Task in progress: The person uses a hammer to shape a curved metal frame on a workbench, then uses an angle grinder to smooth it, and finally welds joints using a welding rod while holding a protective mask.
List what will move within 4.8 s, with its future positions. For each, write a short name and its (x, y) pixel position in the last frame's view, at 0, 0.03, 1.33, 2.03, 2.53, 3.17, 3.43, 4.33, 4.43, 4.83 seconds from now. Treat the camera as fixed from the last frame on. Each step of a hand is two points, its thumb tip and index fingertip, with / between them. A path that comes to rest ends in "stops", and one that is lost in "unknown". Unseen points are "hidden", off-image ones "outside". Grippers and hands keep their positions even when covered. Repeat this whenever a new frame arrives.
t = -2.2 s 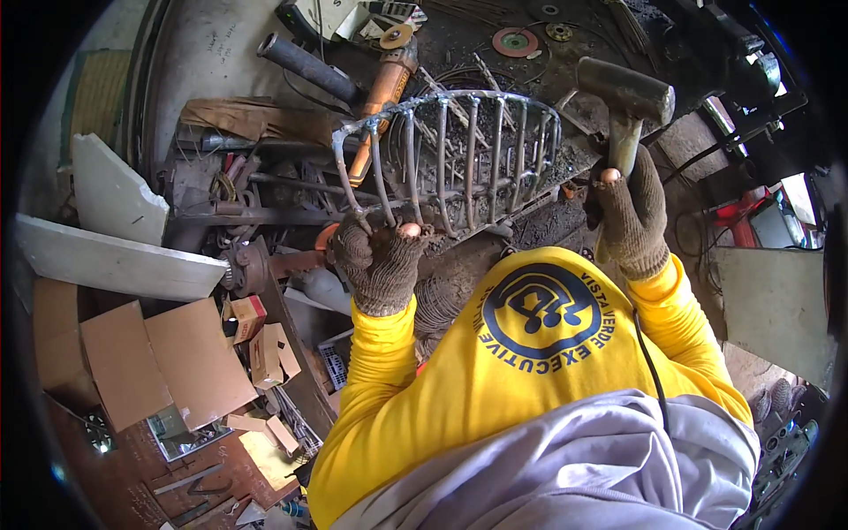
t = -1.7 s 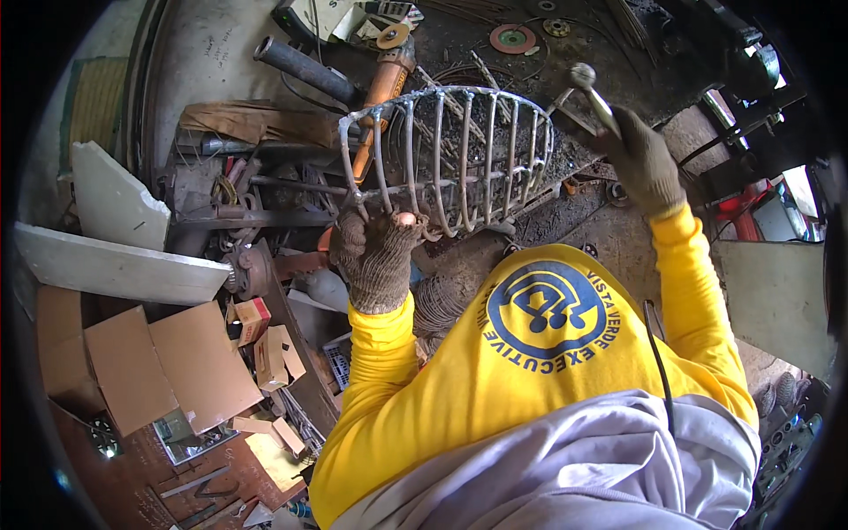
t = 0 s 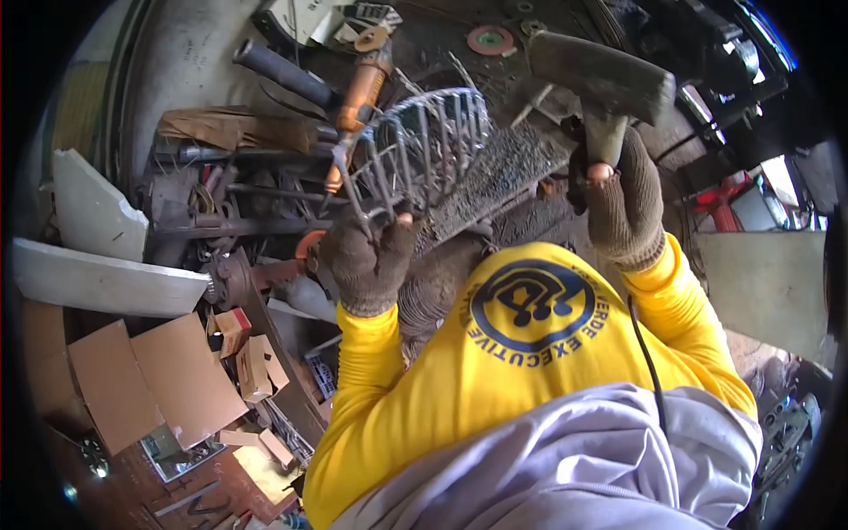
curved welded metal rod frame: (416, 152) (416, 156) (428, 162) (434, 160) (438, 151) (443, 155) (434, 164) (410, 180) stops
heavy hammer with pale handle: (604, 126) (598, 126) (618, 107) stops
left hand: (404, 223)/(377, 214) (404, 223)/(378, 214) (393, 192)/(370, 196) (403, 142)/(398, 149) (424, 120)/(407, 122) (420, 124)/(403, 119) (398, 145)/(379, 139) (353, 170)/(341, 165) (355, 169)/(343, 164) (359, 164)/(347, 158)
right hand: (591, 161)/(581, 130) (587, 154)/(578, 127) (579, 144)/(583, 123) (568, 192)/(565, 178) (574, 207)/(569, 193) (575, 208)/(571, 195) (569, 208)/(565, 194) (553, 209)/(550, 190) (554, 201)/(553, 179) (550, 198)/(547, 171)

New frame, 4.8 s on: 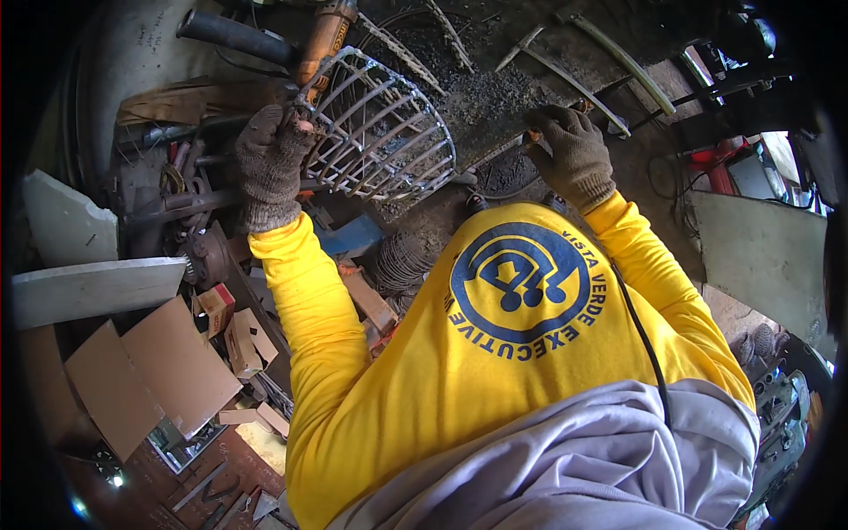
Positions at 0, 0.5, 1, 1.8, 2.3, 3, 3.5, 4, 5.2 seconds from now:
curved welded metal rod frame: (378, 129) (380, 129) (378, 130) (378, 128) (377, 129) (364, 149) (363, 150) (364, 145) (375, 120)
left hand: (312, 122)/(301, 116) (315, 120)/(305, 111) (311, 122)/(301, 114) (312, 119)/(301, 115) (307, 121)/(301, 115) (293, 156)/(285, 145) (293, 165)/(285, 147) (290, 155)/(286, 139) (304, 111)/(299, 107)

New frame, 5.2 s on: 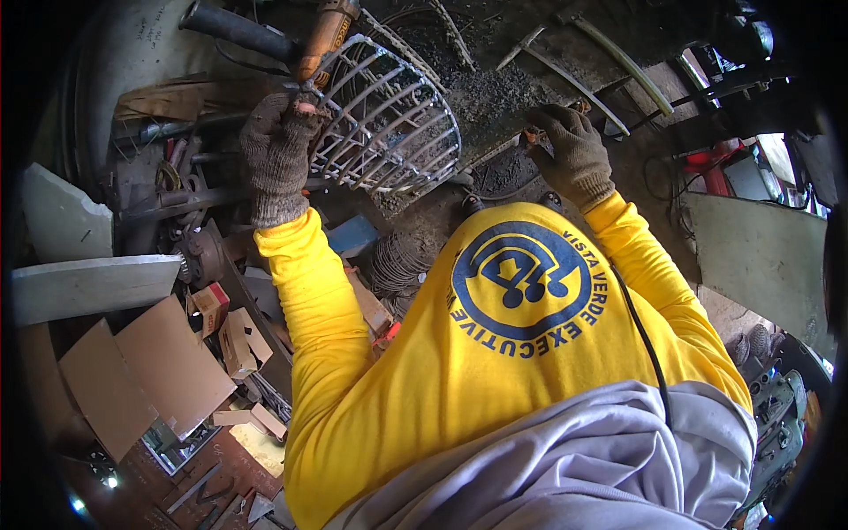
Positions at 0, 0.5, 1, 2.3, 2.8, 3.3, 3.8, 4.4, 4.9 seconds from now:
curved welded metal rod frame: (382, 117) (392, 102) (405, 102) (411, 96) stops
left hand: (310, 105)/(305, 101) (334, 66)/(325, 61) (363, 51)/(354, 46) (381, 39)/(371, 37) (378, 36)/(368, 36) (388, 39)/(376, 31) (382, 39)/(371, 34) (390, 40)/(377, 37) (390, 38)/(379, 37)

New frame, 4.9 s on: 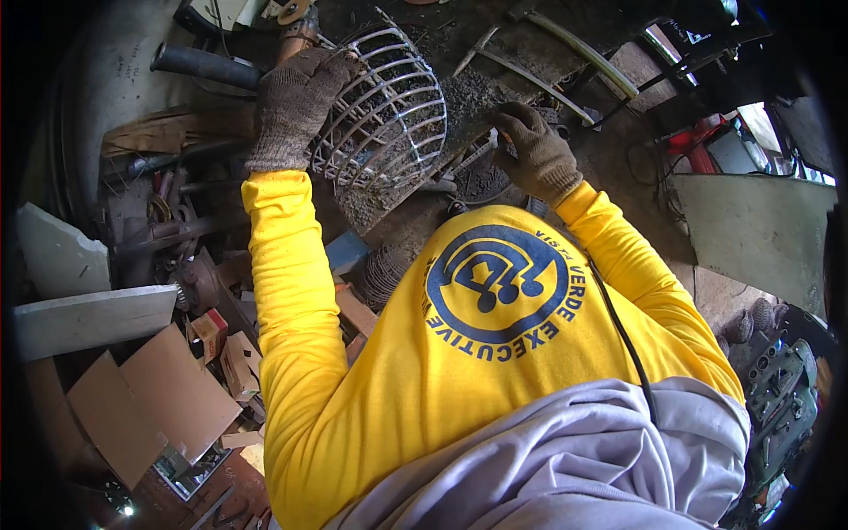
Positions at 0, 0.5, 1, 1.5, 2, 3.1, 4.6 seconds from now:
left hand: (345, 60)/(337, 59) (380, 58)/(370, 41) (317, 46)/(310, 34) (264, 171)/(265, 162) (327, 190)/(319, 183) (353, 177)/(347, 159) (345, 173)/(336, 159)
right hand: (502, 156)/(493, 117) (501, 156)/(493, 117) (503, 153)/(492, 115) (509, 147)/(501, 113) (512, 144)/(509, 110) (502, 142)/(502, 115) (498, 144)/(500, 117)

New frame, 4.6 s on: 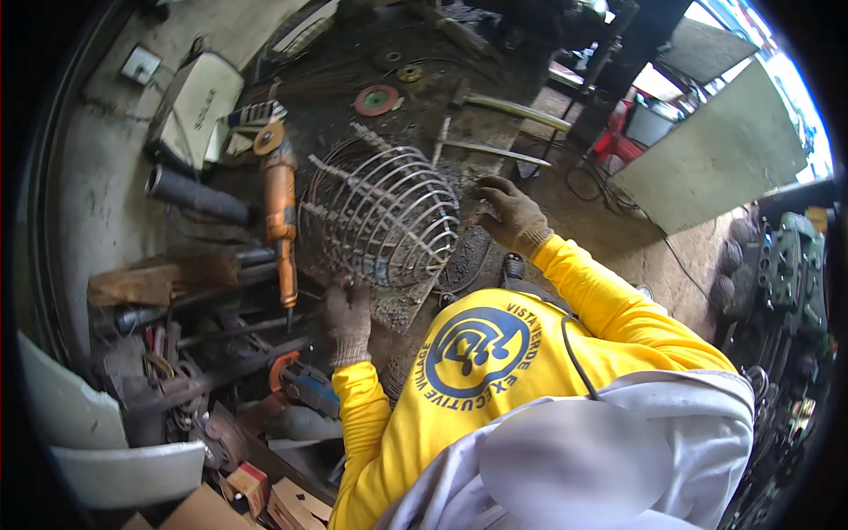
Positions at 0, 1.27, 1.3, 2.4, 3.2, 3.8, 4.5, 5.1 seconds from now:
curved welded metal rod frame: (391, 216) (391, 216) (391, 216) (392, 221) (397, 230) (406, 213) (376, 212) (332, 197)
welding electrode holder with rod: hidden (610, 51) (603, 52) (631, 79) (616, 114) (600, 169) (673, 187) (714, 182)
left hand: (361, 286)/(347, 277) (347, 314)/(316, 323) (348, 312)/(318, 322) (367, 176)/(327, 172) (408, 172)/(364, 163) (418, 160)/(380, 147) (380, 152)/(362, 148) (654, 146)/(653, 140)
right hand: (486, 214)/(480, 191) (587, 53)/(595, 56) (585, 53)/(593, 55) (632, 78)/(623, 75) (614, 148)/(602, 141) (592, 212)/(586, 192) (660, 207)/(654, 192) (699, 183)/(698, 177)

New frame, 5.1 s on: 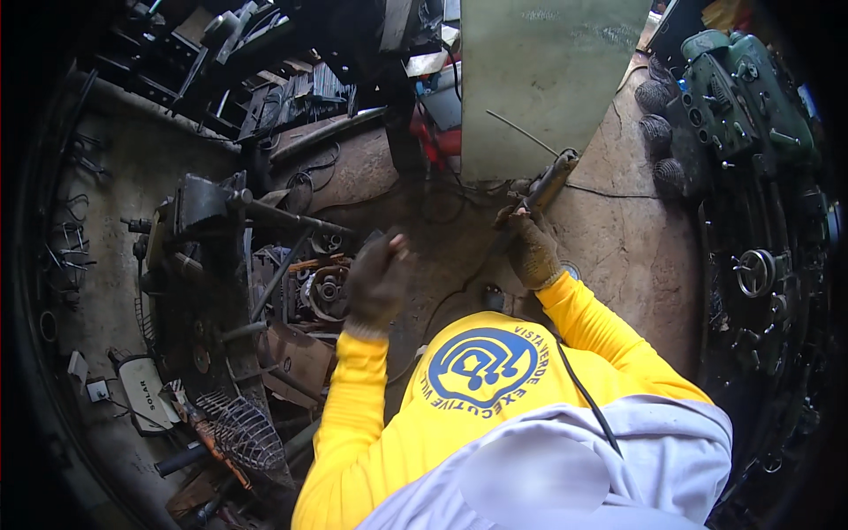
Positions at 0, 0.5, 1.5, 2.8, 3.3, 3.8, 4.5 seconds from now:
welding electrode holder with rod: (546, 189) (571, 172) (570, 155) (568, 154) (567, 155) (559, 143) (515, 134)
left hand: (395, 251)/(393, 240) (459, 16)/(455, 16) (457, 9)/(454, 9) outside/(450, 1) outside (442, 22)/(430, 21) (350, 290)/(344, 284)
right hand: (515, 217)/(512, 203) (557, 178)/(545, 175) (552, 166)/(545, 163) (545, 168)/(536, 167) (549, 163)/(540, 164) (542, 153)/(536, 150) (511, 164)/(496, 148)

